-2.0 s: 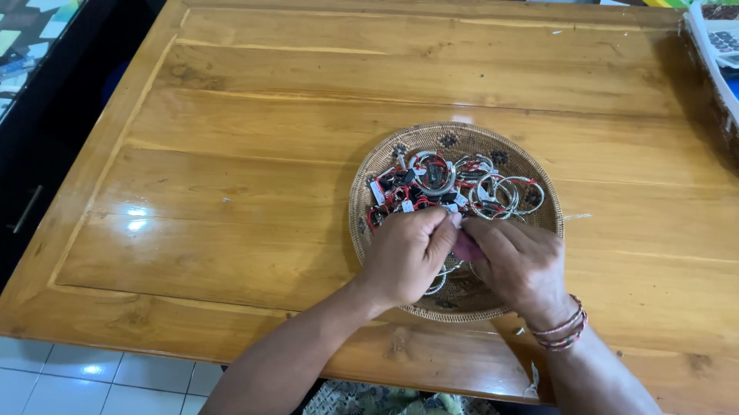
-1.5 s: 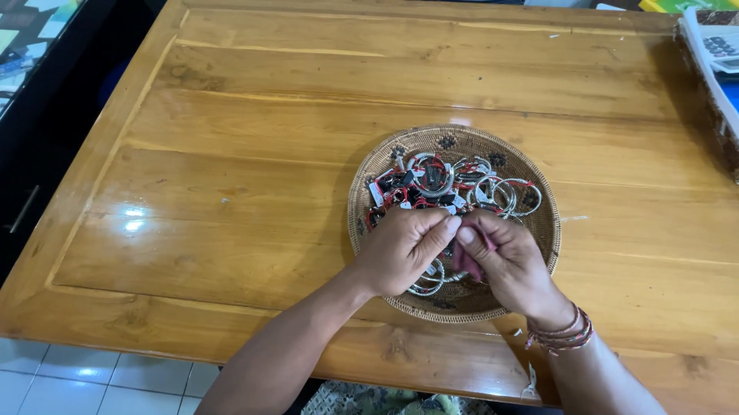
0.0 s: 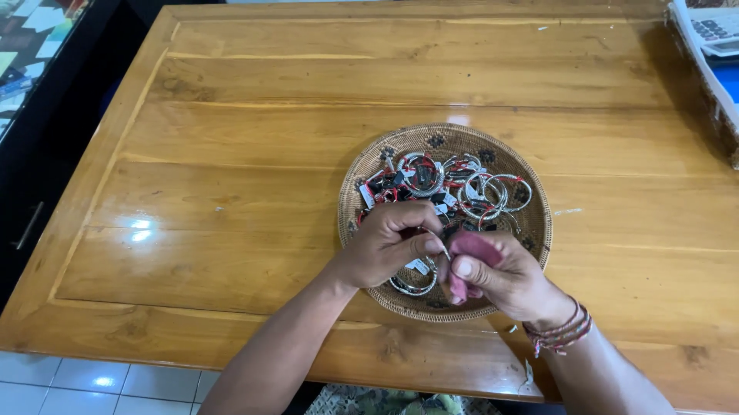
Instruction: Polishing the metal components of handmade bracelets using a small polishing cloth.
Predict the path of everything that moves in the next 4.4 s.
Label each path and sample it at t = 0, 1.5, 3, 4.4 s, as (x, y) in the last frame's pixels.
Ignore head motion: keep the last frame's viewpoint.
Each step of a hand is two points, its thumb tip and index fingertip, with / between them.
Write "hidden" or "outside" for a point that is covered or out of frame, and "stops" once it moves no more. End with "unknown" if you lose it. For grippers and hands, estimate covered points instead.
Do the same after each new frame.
left hand: (443, 240)/(441, 252) (416, 206)/(432, 218) (421, 216)/(431, 233) (418, 267)/(421, 244)
right hand: (452, 262)/(451, 288) (476, 251)/(463, 236) (462, 243)/(441, 257) (462, 254)/(445, 261)

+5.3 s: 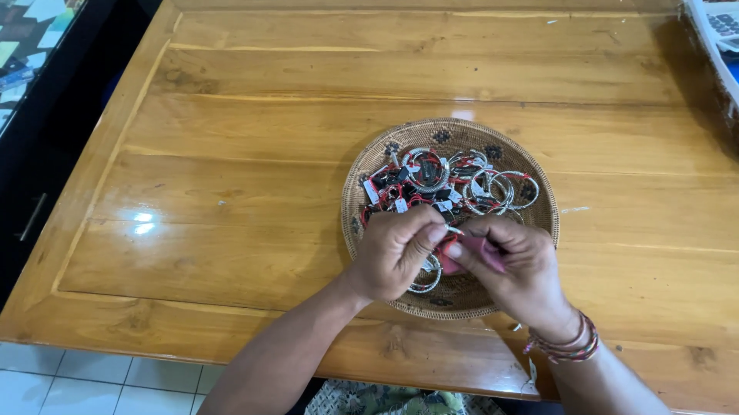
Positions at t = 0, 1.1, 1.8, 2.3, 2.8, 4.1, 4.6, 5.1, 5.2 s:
small pink polishing cloth: (471, 254) (430, 311) (421, 292) (423, 283) (429, 238) (454, 223) (435, 257) (429, 280) (430, 277)
silver bangle with red thread: (450, 233) (417, 278) (410, 262) (411, 249) (412, 238) (414, 232) hidden hidden hidden
left hand: (439, 223)/(442, 246) (436, 230)/(417, 266) (428, 218)/(410, 251) (435, 233)/(421, 262) (411, 202)/(415, 240) (397, 193)/(388, 233) (432, 212)/(415, 249) (435, 225)/(409, 256) (434, 220)/(409, 252)
right hand: (447, 249)/(449, 251) (412, 312)/(407, 315) (413, 292)/(403, 304) (426, 287)/(402, 297) (429, 256)/(447, 249) (463, 231)/(457, 230) (437, 248)/(432, 267) (439, 268)/(436, 291) (440, 265)/(432, 284)

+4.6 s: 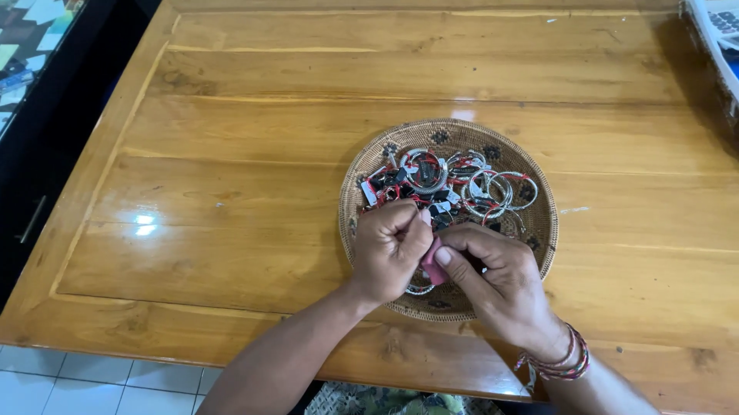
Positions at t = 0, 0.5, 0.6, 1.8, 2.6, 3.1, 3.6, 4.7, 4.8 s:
small pink polishing cloth: (434, 261) (428, 284) (429, 281) (448, 262) (449, 270) (437, 254) (434, 244) (438, 258) (436, 256)
silver bangle with red thread: hidden hidden hidden (445, 239) (439, 238) (435, 238) (430, 231) (426, 230) (421, 229)
left hand: (431, 215)/(414, 252) (434, 228)/(407, 259) (433, 223)/(408, 255) (442, 233)/(442, 264) (445, 237)/(451, 270) (428, 223)/(438, 255) (416, 210)/(420, 247) (411, 199)/(409, 245) (399, 195)/(395, 240)
right hand: (436, 252)/(431, 271) (438, 272)/(435, 295) (439, 269)/(431, 288) (459, 240)/(456, 272) (459, 242)/(461, 275) (446, 252)/(432, 255) (451, 245)/(442, 218) (440, 244)/(431, 261) (439, 246)/(429, 258)

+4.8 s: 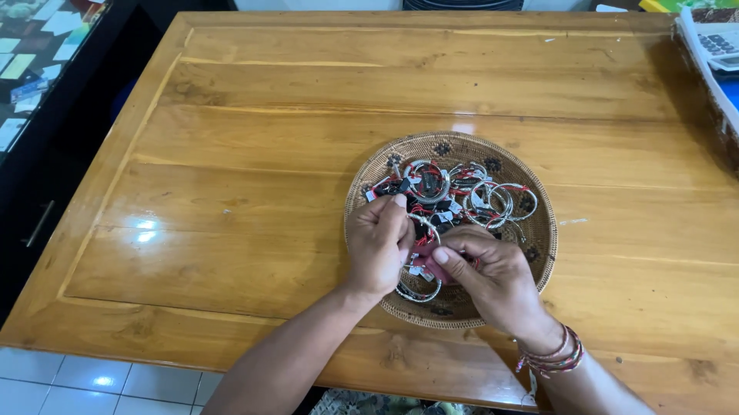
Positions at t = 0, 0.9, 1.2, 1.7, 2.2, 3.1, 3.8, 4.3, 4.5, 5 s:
small pink polishing cloth: (436, 261) (441, 236) (439, 247) (435, 272) (445, 257) (427, 252) (442, 244) (432, 247) (424, 245) (432, 244)
left hand: (401, 201)/(397, 244) (425, 215)/(413, 252) (421, 209)/(414, 251) (405, 203)/(399, 240) (420, 206)/(415, 251) (402, 204)/(400, 241) (420, 214)/(421, 251) (410, 202)/(408, 245) (396, 196)/(400, 240) (410, 208)/(412, 249)
right hand: (439, 251)/(430, 263) (448, 246)/(447, 222) (441, 245)/(438, 233) (443, 266)/(427, 279) (458, 249)/(444, 262) (430, 259)/(423, 256) (445, 239)/(445, 244) (434, 244)/(421, 260) (425, 246)/(419, 256) (433, 246)/(436, 262)

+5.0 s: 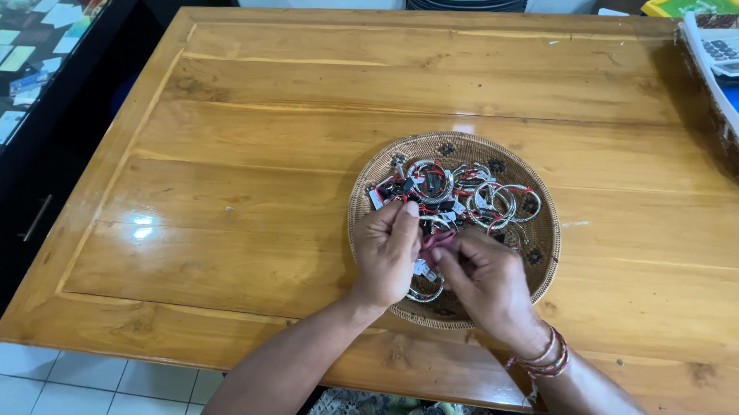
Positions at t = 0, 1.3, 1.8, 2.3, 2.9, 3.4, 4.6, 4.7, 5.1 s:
small pink polishing cloth: (436, 244) (468, 251) (462, 256) (464, 253) (460, 261) (462, 268) (483, 240) (468, 252) (469, 258)
silver bangle with red thread: (431, 229) (448, 231) (449, 240) (452, 240) (454, 242) hidden (462, 237) (457, 244) (457, 244)
left hand: (415, 209)/(416, 249) (422, 212)/(444, 232) (445, 226)/(449, 261) (444, 229)/(451, 254) (452, 237)/(443, 270) (453, 235)/(442, 269) (445, 229)/(448, 256) (461, 241)/(460, 270) (458, 238)/(453, 270)
right hand: (438, 247)/(440, 262) (479, 253)/(456, 267) (472, 251)/(460, 284) (474, 244)/(460, 274) (470, 249)/(465, 283) (464, 256)/(464, 293) (489, 236)/(474, 268) (475, 243)/(464, 275) (473, 249)/(467, 279)

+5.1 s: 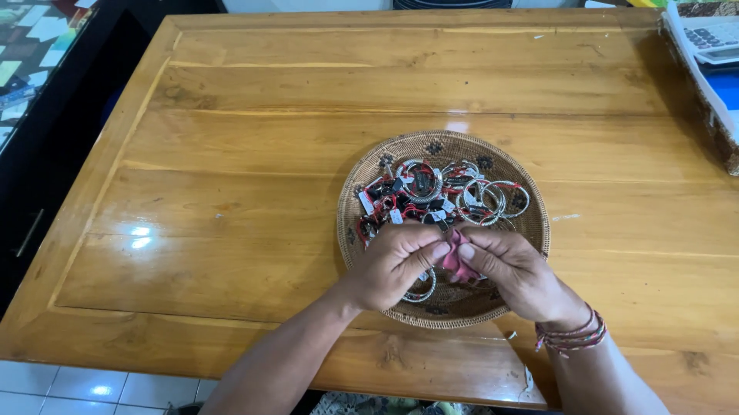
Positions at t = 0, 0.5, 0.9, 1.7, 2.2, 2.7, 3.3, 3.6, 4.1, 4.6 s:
small pink polishing cloth: (457, 257) (463, 255) (479, 238) (457, 243) (463, 237) (456, 239) (481, 218) (468, 246) (458, 248) (465, 247)
silver bangle with red thread: (446, 244) (446, 247) (456, 243) (448, 245) (448, 240) (449, 250) (459, 236) (455, 254) (449, 254) (449, 250)
left hand: (446, 237)/(442, 270) (435, 233)/(435, 261) (438, 238)/(444, 263) (446, 237)/(443, 269) (438, 230)/(453, 253) (445, 240)/(452, 266) (437, 227)/(455, 246) (447, 242)/(454, 267) (449, 250)/(444, 276) (446, 239)/(443, 263)
right hand: (461, 248)/(457, 279) (469, 244)/(460, 273) (486, 230)/(474, 258) (460, 238)/(466, 268) (470, 220)/(451, 251) (458, 236)/(456, 253) (485, 211)/(466, 231) (472, 229)/(464, 266) (454, 247)/(456, 262) (468, 237)/(470, 273)

